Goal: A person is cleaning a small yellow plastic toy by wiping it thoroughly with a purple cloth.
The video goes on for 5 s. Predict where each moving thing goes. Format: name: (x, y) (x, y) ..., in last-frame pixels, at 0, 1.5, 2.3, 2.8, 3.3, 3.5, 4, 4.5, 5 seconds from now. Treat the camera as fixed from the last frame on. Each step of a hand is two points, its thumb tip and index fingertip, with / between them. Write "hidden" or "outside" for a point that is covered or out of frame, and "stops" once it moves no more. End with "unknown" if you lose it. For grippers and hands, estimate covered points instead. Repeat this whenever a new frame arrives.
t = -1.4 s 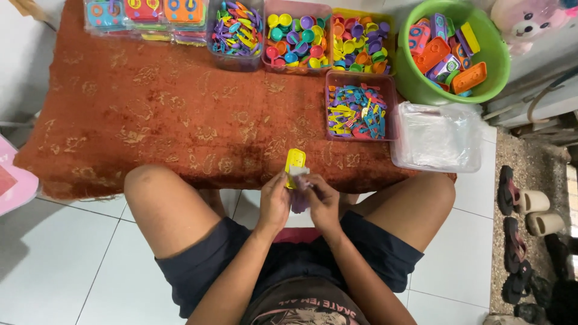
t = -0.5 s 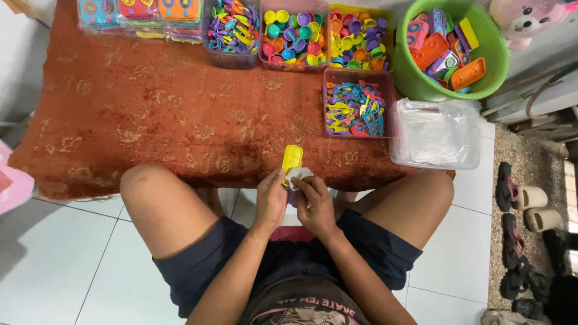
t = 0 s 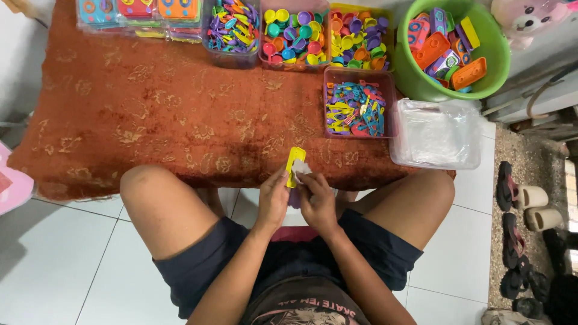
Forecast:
small yellow plastic toy stove: (294, 164) (296, 177) (295, 180) (305, 145) (312, 133) (307, 134) (309, 142) (309, 140) (309, 151)
purple cloth: (298, 181) (308, 180) (308, 187) (308, 165) (309, 157) (306, 159) (312, 156) (311, 155) (317, 153)
left hand: (287, 171)/(294, 160) (290, 175)/(297, 168) (284, 162)/(301, 181) (297, 135)/(315, 119) (304, 135)/(312, 115) (315, 153)/(309, 121) (319, 147)/(313, 136) (316, 138)/(315, 131) (315, 134)/(319, 153)
right hand: (300, 185)/(295, 177) (308, 177)/(305, 174) (310, 176)/(311, 171) (315, 141)/(315, 133) (322, 134)/(317, 134) (312, 140)/(310, 140) (316, 135)/(316, 131) (315, 139)/(315, 135) (322, 138)/(321, 130)

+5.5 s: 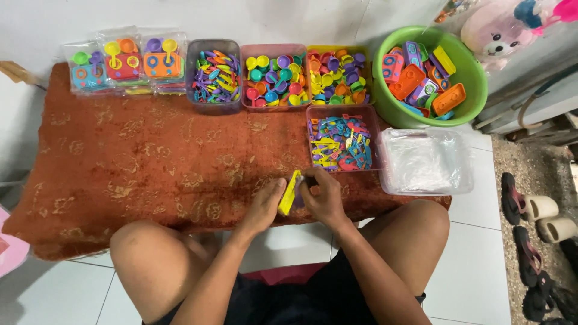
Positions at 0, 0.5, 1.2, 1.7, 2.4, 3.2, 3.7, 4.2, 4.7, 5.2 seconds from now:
small yellow plastic toy stove: (289, 192) (285, 184) (281, 200) (290, 197) (286, 195) (290, 186) (298, 179) (304, 157) (300, 157) (289, 163)
purple cloth: (299, 194) (300, 188) (296, 196) (299, 185) (292, 177) (296, 176) (295, 186) (310, 149) (310, 149) (299, 160)
left hand: (284, 176)/(290, 201) (280, 177)/(287, 161) (272, 179)/(291, 186) (284, 184)/(301, 189) (269, 176)/(294, 198) (254, 277)/(275, 290) unknown
right hand: (302, 183)/(300, 175) (305, 176)/(304, 168) (293, 185)/(292, 176) (299, 180)/(296, 175) (290, 189)/(289, 180) (300, 180)/(299, 174) (307, 169)/(306, 164) (314, 149)/(314, 142) (309, 145)/(308, 145) (296, 159)/(302, 159)

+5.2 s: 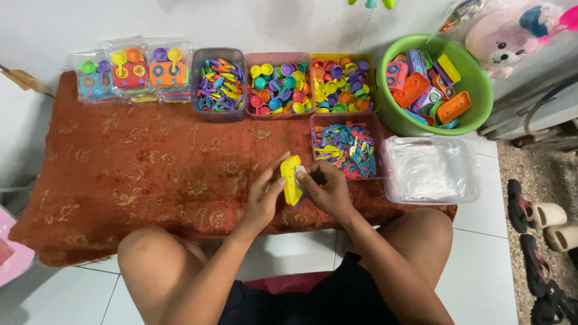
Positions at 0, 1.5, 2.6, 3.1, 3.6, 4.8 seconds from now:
small yellow plastic toy stove: (292, 180) (286, 194) (285, 191) (279, 183) (279, 183) (274, 189)
purple cloth: (302, 176) (300, 179) (299, 187) (289, 184) (303, 189) (286, 170)
left hand: (285, 178)/(290, 154) (282, 174)/(295, 188) (278, 173)/(289, 185) (273, 173)/(286, 178) (271, 171)/(283, 172) (267, 172)/(277, 185)
right hand: (299, 176)/(305, 175) (304, 174)/(302, 174) (297, 181)/(293, 175) (282, 188)/(286, 180) (311, 163)/(310, 176) (287, 193)/(277, 186)

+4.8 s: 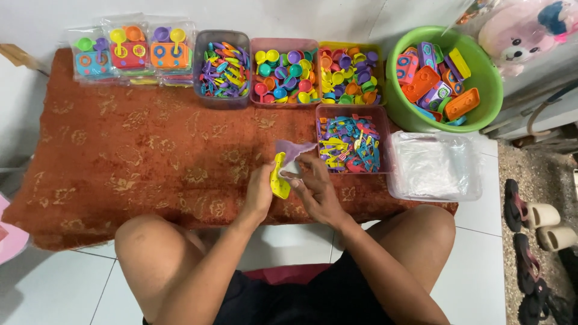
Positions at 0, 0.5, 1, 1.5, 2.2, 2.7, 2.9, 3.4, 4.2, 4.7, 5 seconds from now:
small yellow plastic toy stove: (279, 177) (280, 179) (281, 175) (276, 172) (274, 174) (275, 174) (271, 172) (273, 170) (271, 165) stops
purple cloth: (293, 157) (296, 161) (293, 164) (292, 164) (289, 164) (294, 169) (290, 163) (293, 163) (280, 192) (282, 185) (284, 191)
left hand: (272, 159)/(282, 173) (275, 164)/(285, 179) (274, 164)/(284, 178) (269, 160)/(279, 175) (266, 159)/(278, 170) (264, 160)/(274, 172) (262, 158)/(274, 166) (264, 160)/(278, 160) (259, 164)/(268, 144) (256, 166)/(260, 142) (261, 166)/(265, 144)
right hand: (293, 181)/(283, 174) (291, 180)/(282, 167) (288, 181)/(282, 166) (286, 186)/(277, 174) (287, 188)/(278, 182) (301, 178)/(291, 196) (286, 193)/(277, 193) (299, 173)/(287, 188) (285, 193)/(274, 188) (281, 196)/(272, 189) (284, 189)/(277, 196)

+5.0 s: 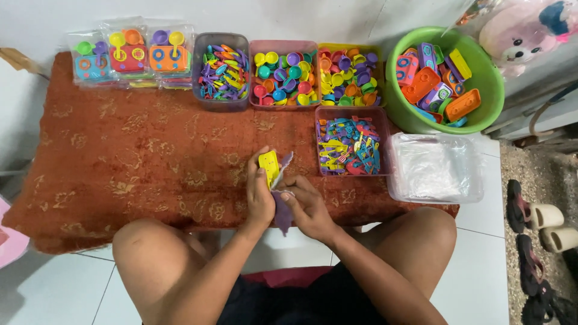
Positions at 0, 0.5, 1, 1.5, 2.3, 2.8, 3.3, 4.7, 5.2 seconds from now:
small yellow plastic toy stove: (269, 169) (273, 172) (278, 179) (281, 183) (286, 186) (286, 184) (288, 188) (285, 184) (280, 182)
purple cloth: (284, 195) (284, 180) (293, 194) (294, 162) (293, 166) (293, 167) (294, 158) (295, 176) (295, 177)
left hand: (260, 169)/(265, 148) (265, 171)/(275, 155) (268, 169)/(280, 153) (276, 173)/(290, 164) (282, 171)/(291, 179) (278, 175)/(288, 156) (286, 167)/(296, 169) (282, 162)/(291, 179) (275, 159)/(287, 168)
right hand: (284, 193)/(276, 199) (278, 200)/(271, 192) (303, 183)/(297, 204) (285, 187)/(281, 174) (295, 183)/(285, 175) (295, 178)/(285, 170) (299, 178)/(290, 170) (301, 172)/(290, 177) (298, 178)/(287, 175)

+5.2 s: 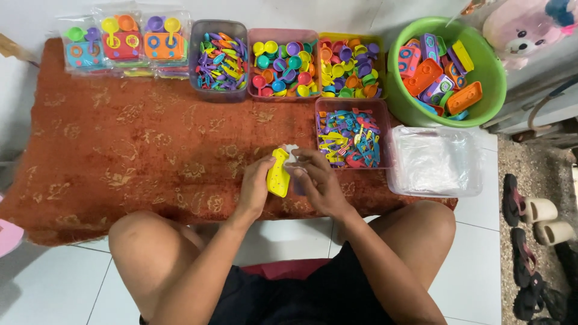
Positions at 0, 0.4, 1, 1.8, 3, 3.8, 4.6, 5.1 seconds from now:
small yellow plastic toy stove: (278, 173) (274, 169) (272, 171) (267, 165) (270, 167) (270, 169) (280, 162) (277, 153)
purple cloth: (294, 168) (301, 170) (285, 173) (283, 184) (298, 190) (282, 169) (308, 144) (293, 156)
left hand: (273, 149)/(286, 159) (266, 151)/(278, 150) (266, 154)/(278, 147) (260, 156)/(268, 138) (260, 155)/(268, 138) (267, 161)/(276, 147) (278, 151)/(282, 155) (272, 160)/(279, 152)
right hand: (296, 170)/(286, 166) (308, 163)/(295, 168) (289, 176)/(276, 168) (286, 183)/(277, 192) (316, 154)/(297, 165) (289, 186)/(279, 173) (301, 169)/(291, 155) (287, 186)/(280, 175)

